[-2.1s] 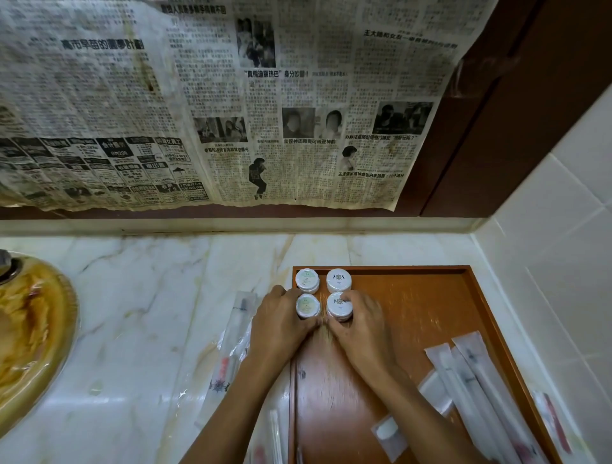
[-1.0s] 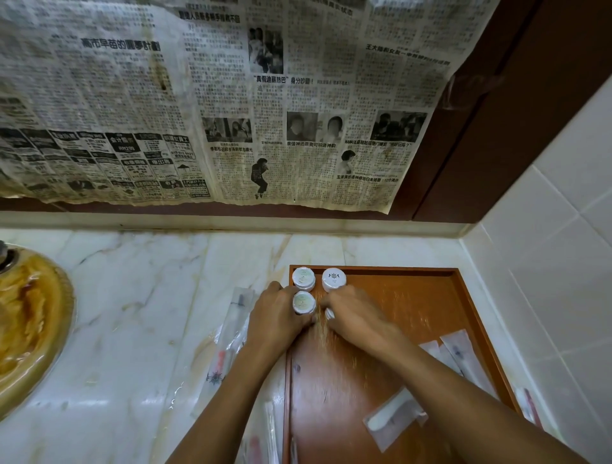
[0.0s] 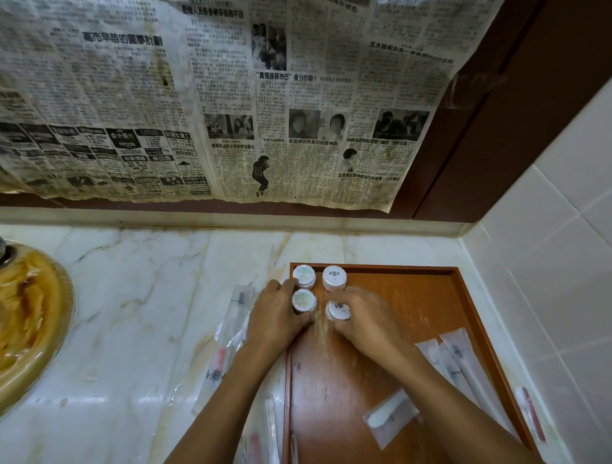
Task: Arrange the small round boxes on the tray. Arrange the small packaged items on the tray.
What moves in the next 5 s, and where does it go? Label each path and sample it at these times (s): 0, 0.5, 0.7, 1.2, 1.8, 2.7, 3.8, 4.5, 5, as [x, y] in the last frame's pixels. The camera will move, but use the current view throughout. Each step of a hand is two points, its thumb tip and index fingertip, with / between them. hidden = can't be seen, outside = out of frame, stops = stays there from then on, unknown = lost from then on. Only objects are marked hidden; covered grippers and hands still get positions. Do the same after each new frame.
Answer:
left hand: [319, 310]/[301, 285] [331, 321]/[338, 303] [331, 315]/[339, 311] [334, 309]/[338, 310] [300, 303]/[304, 294] [309, 307]/[303, 297] [290, 276]/[294, 273] [263, 326]/[266, 314] outside/[293, 454]
right hand: [332, 316]/[323, 293] [349, 326]/[350, 289] [348, 324]/[342, 289] [347, 322]/[339, 296] [336, 323]/[340, 292] [330, 312]/[336, 288] [330, 310]/[336, 287] [324, 357]/[336, 327] outside/[294, 453]

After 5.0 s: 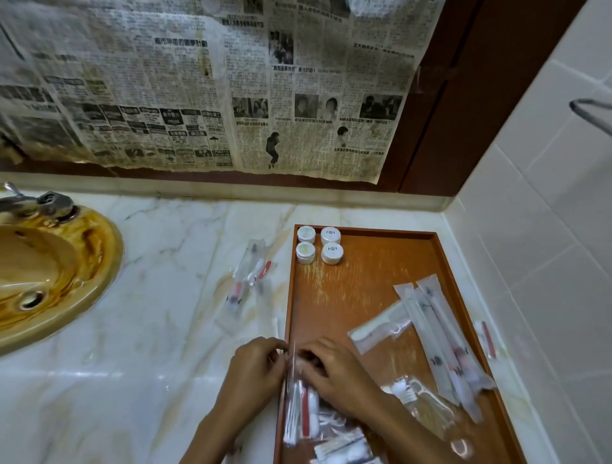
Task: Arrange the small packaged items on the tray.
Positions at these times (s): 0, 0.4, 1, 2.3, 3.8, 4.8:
small cotton packet with red strip: [310, 411] [342, 417] [402, 400] [331, 380] [322, 292] [316, 283]
small cotton packet with red strip: [346, 454] [346, 454] [346, 454] [373, 405] [340, 294] [327, 287]
clear packet of cotton swabs: [293, 413] [305, 428] hidden [348, 413] stops
left hand: [286, 353]/[291, 346] [307, 402]/[301, 393] [386, 400]/[385, 397] [325, 377]/[322, 368] [311, 293]/[314, 278] [297, 350]/[300, 308]
right hand: [294, 362]/[292, 346] [345, 411]/[345, 401] [413, 387]/[410, 380] [391, 412]/[391, 400] [338, 300]/[340, 282] [335, 313]/[330, 291]

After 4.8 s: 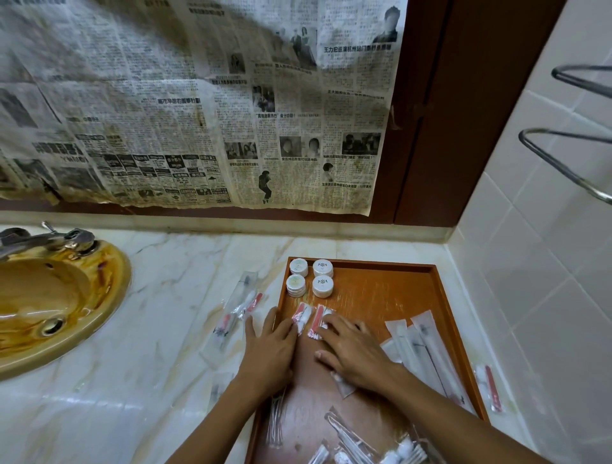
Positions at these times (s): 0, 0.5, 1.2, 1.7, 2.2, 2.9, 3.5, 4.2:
toothbrush in frosted sleeve: [229, 318] [229, 318] [229, 318] [229, 318] [229, 318] [229, 318] [239, 296] [211, 324]
left hand: [277, 388]/[286, 343] [282, 379]/[283, 337] [286, 369]/[286, 335] [286, 373]/[285, 337] [288, 362]/[286, 334] [285, 361]/[287, 332] [244, 315]/[236, 299] [207, 330]/[209, 312]
right hand: [316, 350]/[316, 326] [316, 353]/[312, 325] [316, 352]/[312, 324] [316, 349]/[312, 319] [313, 347]/[313, 315] [312, 347]/[313, 313] [309, 353]/[309, 320] [310, 353]/[309, 321]

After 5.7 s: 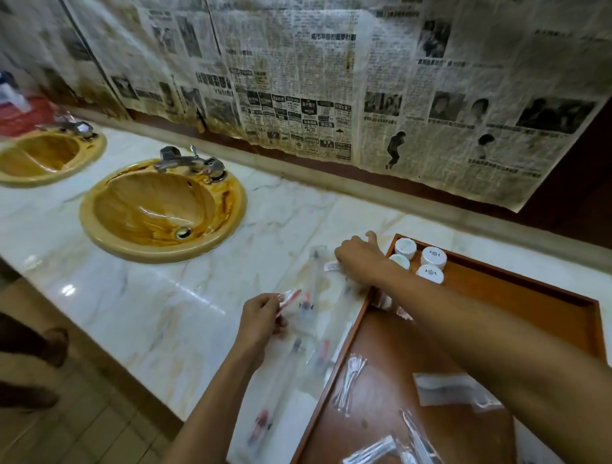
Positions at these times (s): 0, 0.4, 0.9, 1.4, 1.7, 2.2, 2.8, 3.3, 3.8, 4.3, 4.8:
small cotton packet with red strip: [288, 299] [313, 302] [368, 355] [396, 362] [403, 394] [385, 364] [384, 339] [388, 345] [369, 334] [372, 330] [373, 330]
small cotton packet with red strip: [334, 267] [376, 274] [440, 398] [426, 393] [442, 410] [443, 409] [433, 388] [433, 390] [413, 361] [398, 343] [396, 340]
left hand: [275, 304]/[288, 309] [308, 301]/[311, 304] [367, 352]/[365, 365] [387, 367]/[384, 369] [400, 393]/[397, 400] [377, 367]/[396, 345] [370, 350]/[367, 349] [360, 362]/[377, 355] [359, 347]/[358, 333] [365, 337]/[355, 332] [374, 332]/[354, 335]
right hand: [355, 259]/[349, 263] [378, 281]/[378, 278] [434, 398]/[434, 405] [440, 393]/[429, 379] [455, 426]/[437, 409] [440, 409]/[433, 391] [442, 396]/[426, 372] [438, 406]/[425, 374] [412, 369]/[408, 346] [396, 360]/[396, 344] [396, 361]/[397, 343]

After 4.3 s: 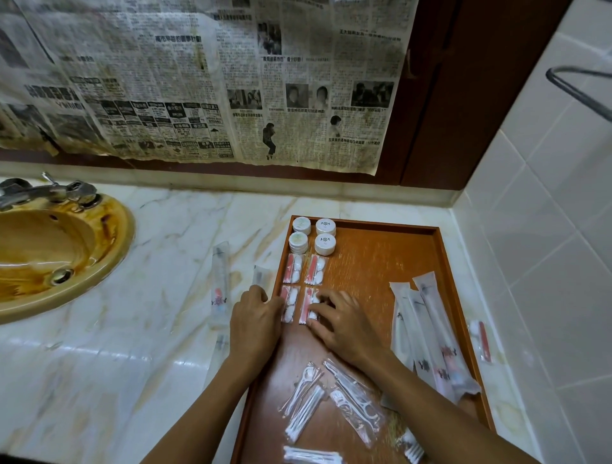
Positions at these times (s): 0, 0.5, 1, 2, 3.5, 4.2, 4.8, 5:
small cotton packet with red strip: [411, 433] [411, 433] [411, 433] [411, 433] [373, 352] [398, 333] [394, 335] [361, 333]
small cotton packet with red strip: [480, 341] [480, 341] [480, 341] [480, 341] [480, 341] [479, 332] [468, 331] [428, 337]
left hand: [282, 311]/[273, 310] [286, 301]/[272, 312] [287, 298]/[273, 311] [310, 358]/[310, 357] [364, 348]/[373, 358] [400, 337]/[398, 342] [403, 342]/[394, 330] [368, 340]/[362, 332]
right hand: [310, 319]/[309, 308] [311, 321]/[310, 306] [310, 320]/[309, 305] [390, 367]/[381, 358] [416, 381]/[415, 362] [481, 325]/[485, 333] [466, 334]/[466, 326] [431, 342]/[425, 337]

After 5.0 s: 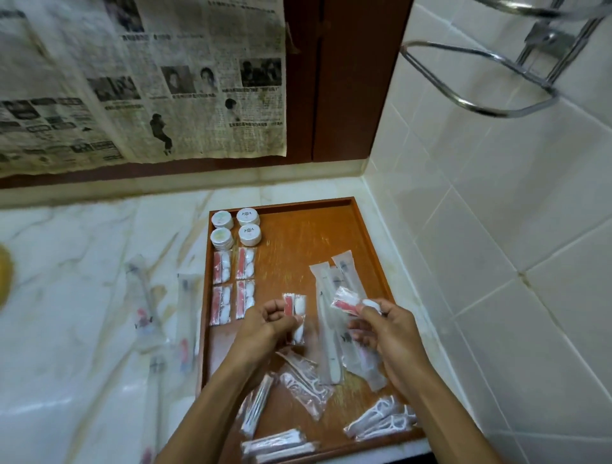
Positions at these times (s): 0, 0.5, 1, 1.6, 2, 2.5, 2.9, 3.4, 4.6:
small cotton packet with red strip: [295, 317] [182, 357] [202, 376] [218, 383] [219, 376] [217, 370] [211, 354] stops
small cotton packet with red strip: [354, 303] [231, 360] [300, 369] [258, 376] [259, 374] [253, 362] [249, 345] stops
clear packet of cotton swabs: [256, 406] [249, 418] [313, 424] [308, 424] [304, 425] [304, 425] [304, 425] hidden hidden
clear packets of floss picks: [305, 383] [294, 371] [280, 355] [255, 367] stops
left hand: [303, 321]/[297, 314] [189, 348]/[196, 356] [211, 364]/[200, 358] [217, 371]/[223, 367] [229, 387]/[222, 387] [228, 387]/[219, 399] [216, 359]/[218, 359] [216, 348]/[221, 335] [211, 350]/[219, 340]
right hand: [356, 307]/[351, 304] [229, 360]/[233, 363] [299, 370]/[294, 371] [256, 369]/[267, 366] [263, 374]/[259, 369] [252, 387]/[248, 361] [252, 370]/[245, 349] [247, 368]/[244, 349] [247, 367]/[243, 347]

